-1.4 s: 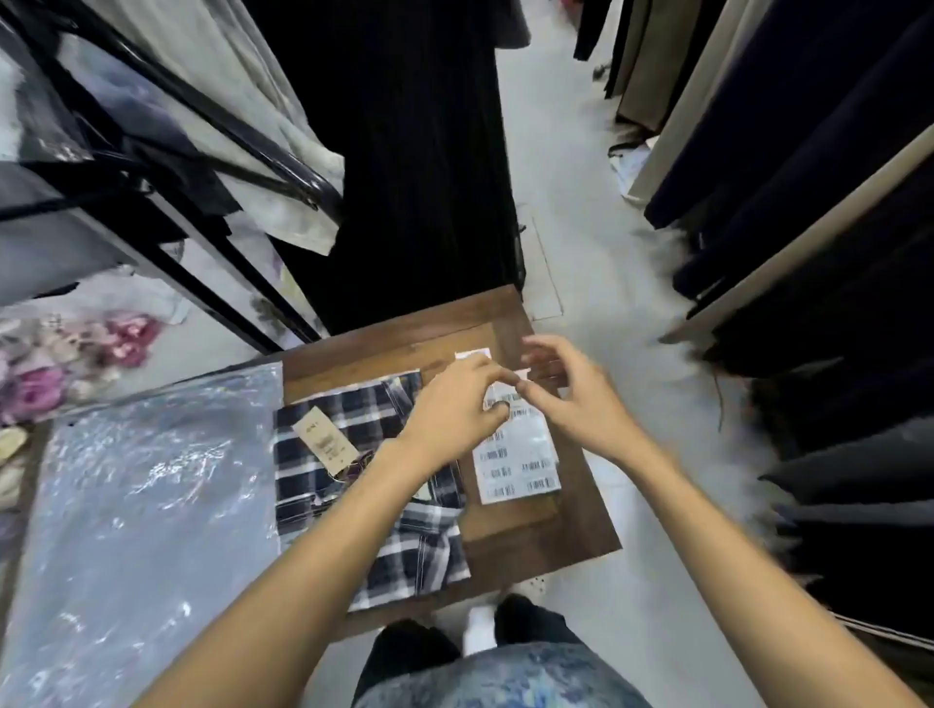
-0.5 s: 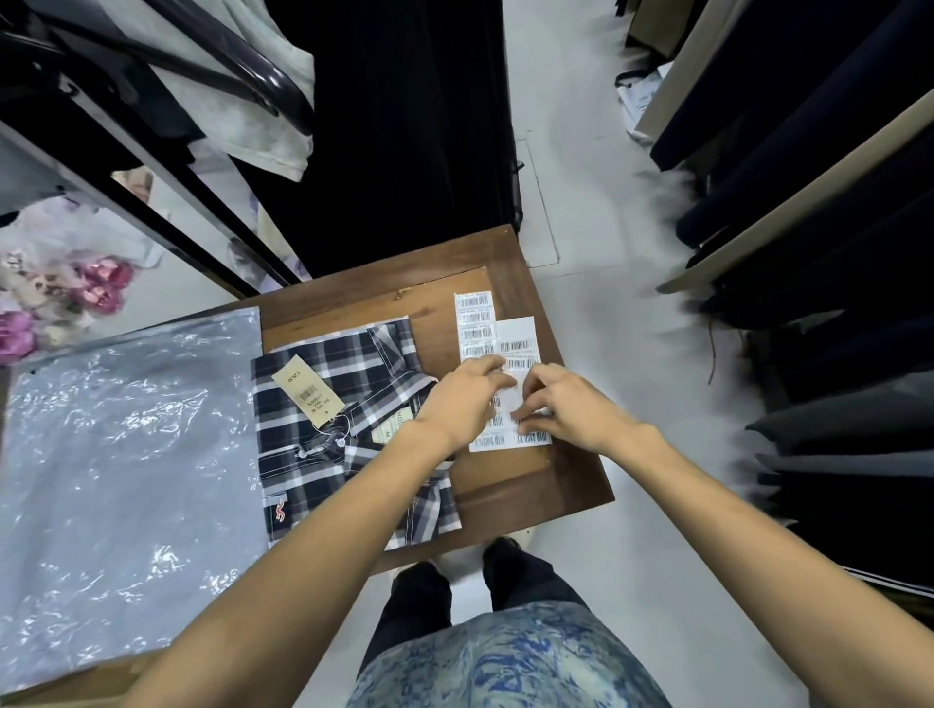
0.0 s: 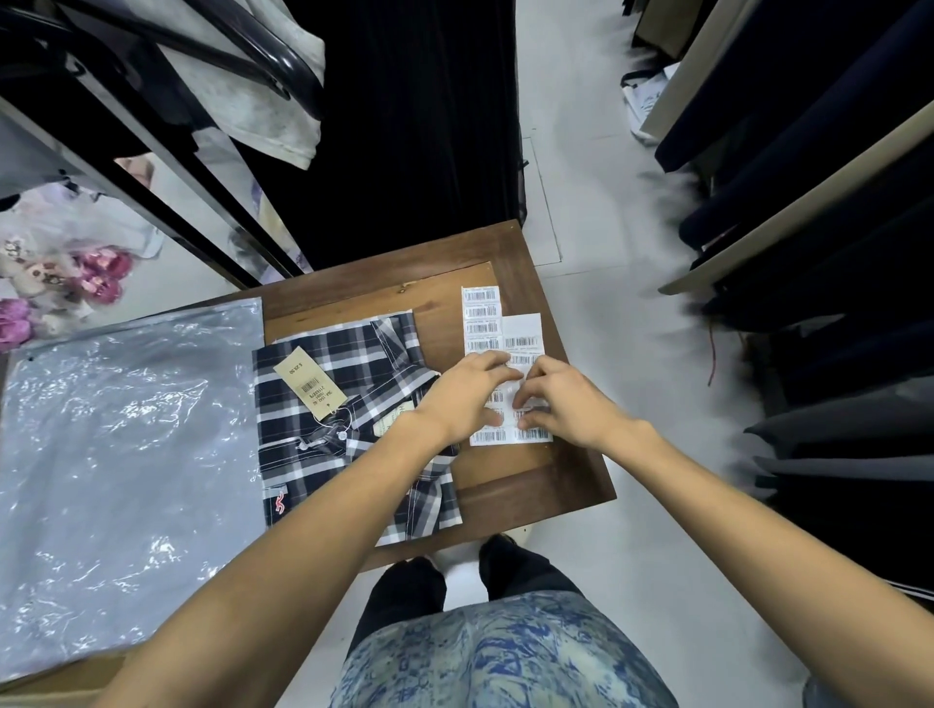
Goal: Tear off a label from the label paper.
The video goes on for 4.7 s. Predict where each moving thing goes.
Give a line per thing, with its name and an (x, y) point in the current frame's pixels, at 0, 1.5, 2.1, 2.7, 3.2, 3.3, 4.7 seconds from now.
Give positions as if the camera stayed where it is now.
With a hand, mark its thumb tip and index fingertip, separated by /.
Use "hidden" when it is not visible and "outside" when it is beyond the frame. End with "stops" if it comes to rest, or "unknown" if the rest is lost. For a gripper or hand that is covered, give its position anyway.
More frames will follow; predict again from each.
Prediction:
left hand: (495, 417)/(514, 368) (505, 424)/(504, 381) (508, 431)/(506, 383) (498, 414)/(503, 386) (500, 413)/(495, 373) stops

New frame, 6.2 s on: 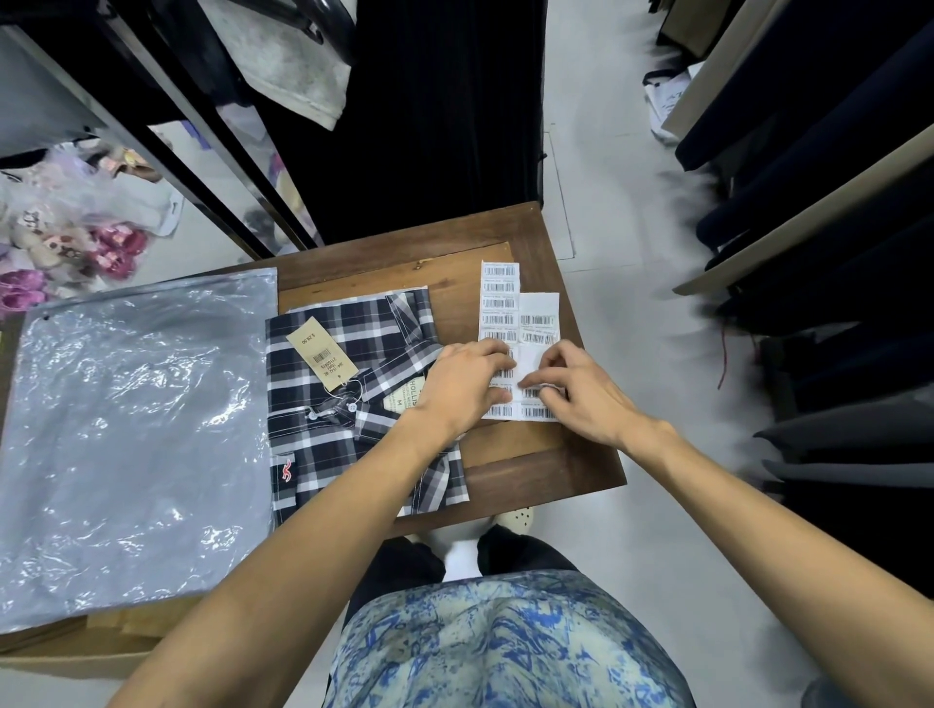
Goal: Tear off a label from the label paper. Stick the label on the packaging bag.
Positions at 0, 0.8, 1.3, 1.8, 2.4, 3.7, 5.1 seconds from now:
small white barcode label: (527, 412) hidden hidden hidden hidden (451, 326) (126, 346)
left hand: (510, 392)/(512, 358) (510, 394)/(515, 361) (509, 392)/(514, 359) (509, 391)/(515, 359) (532, 393)/(522, 393) (420, 314)/(430, 330) (98, 345)/(105, 336)
right hand: (543, 386)/(524, 387) (543, 388)/(526, 388) (536, 396)/(523, 388) (530, 401)/(531, 391) (540, 393)/(534, 388) (462, 340)/(460, 322) (150, 351)/(150, 343)

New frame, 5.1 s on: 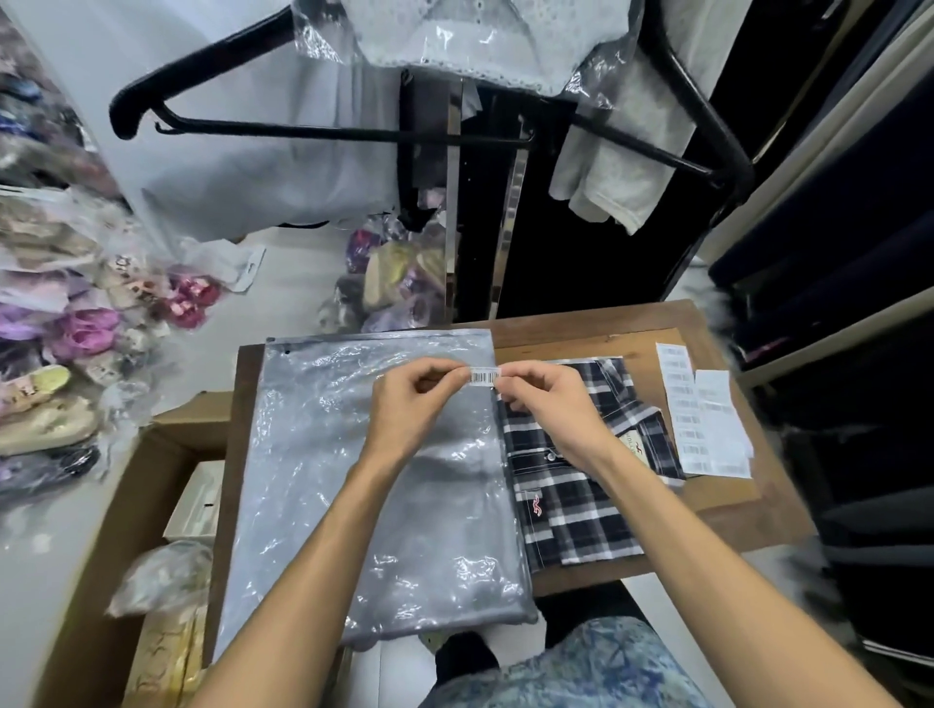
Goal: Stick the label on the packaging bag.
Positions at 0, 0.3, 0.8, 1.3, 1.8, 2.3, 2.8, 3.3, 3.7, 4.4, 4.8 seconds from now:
small white barcode label: (483, 377) (487, 369) (476, 350) (466, 346) (465, 357) (464, 359) (462, 359) stops
left hand: (469, 374)/(468, 367) (478, 366)/(470, 358) (469, 334)/(458, 317) (458, 328)/(432, 319) (457, 342)/(434, 334) (457, 341)/(433, 332) (452, 344)/(431, 343) (452, 344)/(434, 353) (451, 344)/(438, 352) (447, 345)/(427, 344) (447, 347)/(426, 342)
right hand: (502, 383)/(495, 377) (508, 369)/(503, 362) (497, 337)/(508, 313) (484, 331)/(511, 322) (482, 345)/(501, 334) (482, 346)/(498, 333) (481, 345)/(500, 336) (457, 330)/(476, 336) (460, 331)/(477, 332) (457, 334)/(481, 333) (458, 341)/(482, 336)

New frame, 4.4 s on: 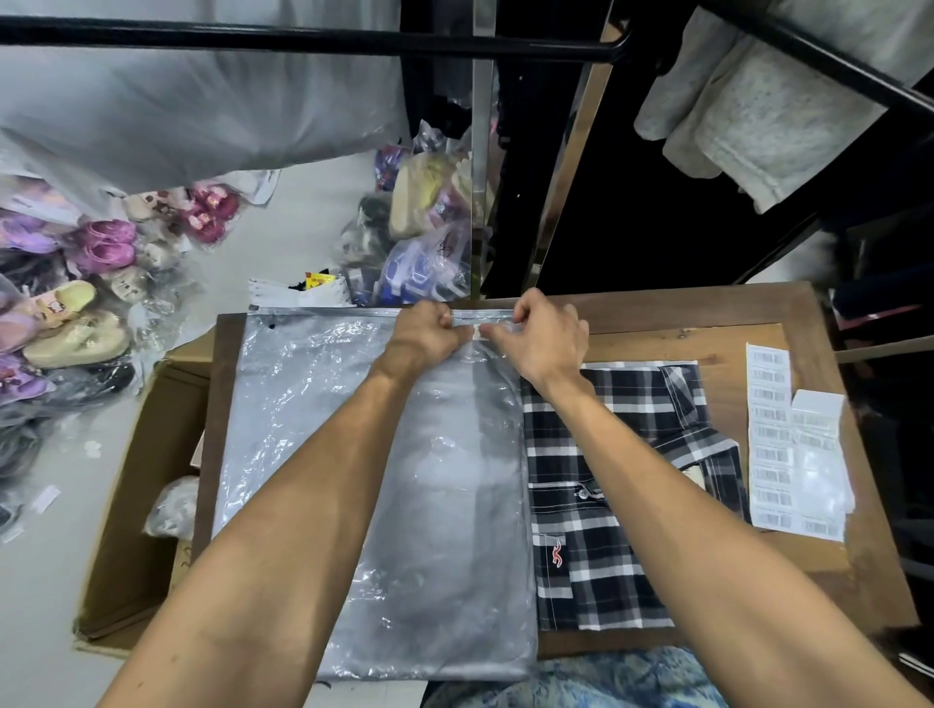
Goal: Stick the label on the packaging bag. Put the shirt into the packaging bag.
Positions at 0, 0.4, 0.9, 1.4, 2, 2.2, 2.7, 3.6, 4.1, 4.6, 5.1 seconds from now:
translucent gray plastic packaging bag: (376, 479) (376, 479) (376, 479) (376, 479) (376, 479) (376, 479) (376, 479) (376, 479) (350, 496) (282, 471) (327, 465)
left hand: (469, 330)/(442, 332) (468, 332)/(440, 329) (462, 335)/(440, 327) (465, 334)/(441, 326) (478, 325)/(456, 329) (481, 327)/(447, 317) (473, 318)/(441, 313) (461, 333)/(445, 327) (461, 393)/(434, 358) (427, 453)/(454, 391) (503, 474)/(464, 450)
right hand: (481, 320)/(513, 321) (482, 329)/(514, 325) (513, 331)/(541, 320) (510, 322)/(547, 313) (478, 344)/(499, 326) (478, 346)/(502, 319) (478, 344)/(509, 315) (481, 339)/(505, 317) (563, 385)/(562, 369) (586, 483)/(590, 439) (594, 493)/(591, 443)

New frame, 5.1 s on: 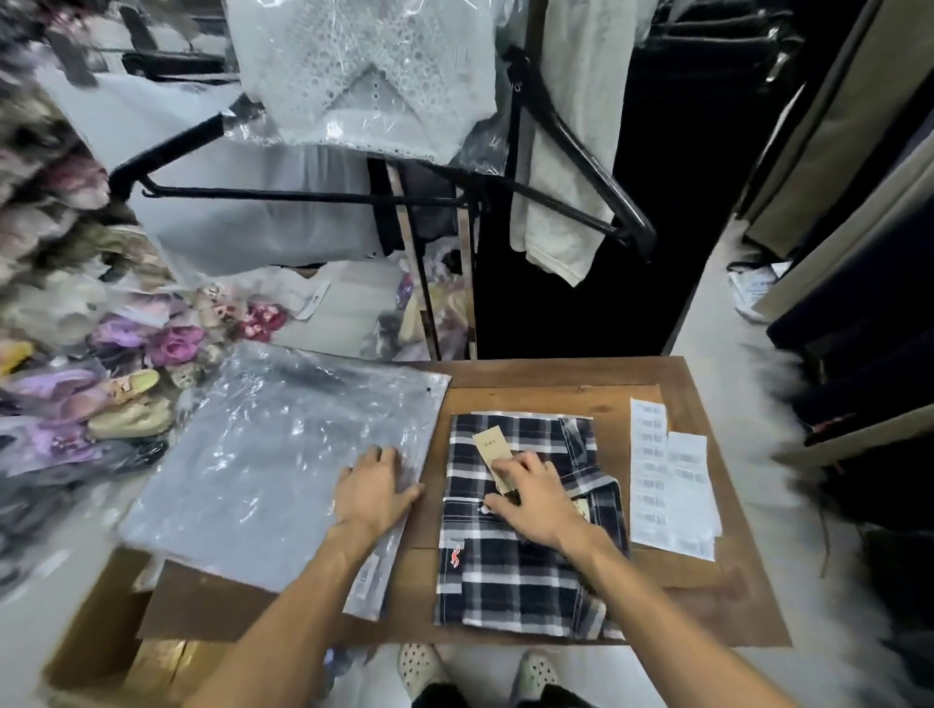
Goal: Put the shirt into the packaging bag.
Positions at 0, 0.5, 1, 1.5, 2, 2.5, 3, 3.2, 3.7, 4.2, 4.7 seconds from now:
translucent gray plastic packaging bag: (292, 470) (298, 474) (292, 479) (306, 472) (310, 472) (301, 468) (300, 478) (300, 479) (299, 485) (288, 494) (286, 493)
folded black and white plaid shirt: (528, 521) (528, 521) (528, 521) (528, 521) (528, 521) (528, 521) (532, 532) (518, 515) (489, 510) (493, 514) (481, 525)
left hand: (421, 481)/(396, 463) (399, 480)/(393, 482) (403, 481)/(400, 458) (420, 503)/(396, 482) (398, 494)/(399, 497) (367, 459)/(363, 459) (391, 465)/(378, 471) (394, 470)/(377, 475) (402, 460)/(386, 476) (410, 471)/(402, 487) (415, 464)/(404, 478)
right hand: (487, 495)/(494, 462) (487, 504)/(494, 471) (498, 472)/(520, 417) (488, 448)/(487, 423) (417, 550)/(400, 539) (422, 551)/(402, 539) (452, 527)/(447, 499) (451, 480)/(452, 466) (417, 473)/(420, 454) (494, 418)/(504, 410) (459, 435)/(458, 427)

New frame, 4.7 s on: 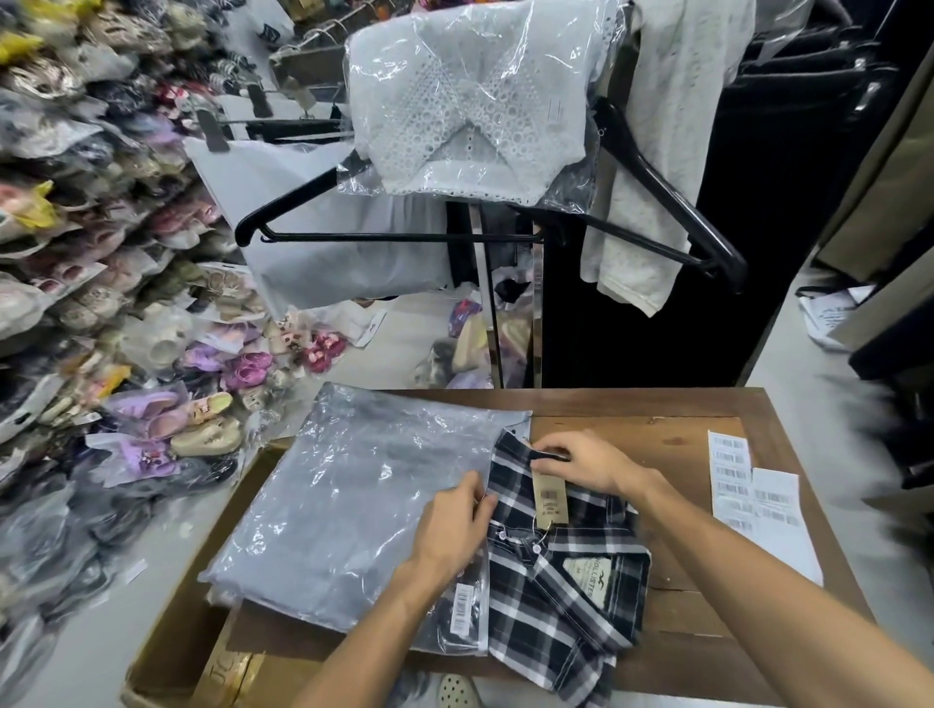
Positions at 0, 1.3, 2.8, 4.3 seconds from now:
translucent gray plastic packaging bag: (372, 514) (372, 502) (363, 493) (380, 500)
folded black and white plaid shirt: (552, 558) (538, 548) (441, 514) (390, 496)
left hand: (492, 490)/(482, 504) (494, 502)/(492, 508) (498, 529)/(497, 529) (498, 542)/(506, 527)
right hand: (533, 463)/(529, 454) (586, 524)/(584, 473) (510, 537)/(516, 515) (541, 459)/(468, 482)

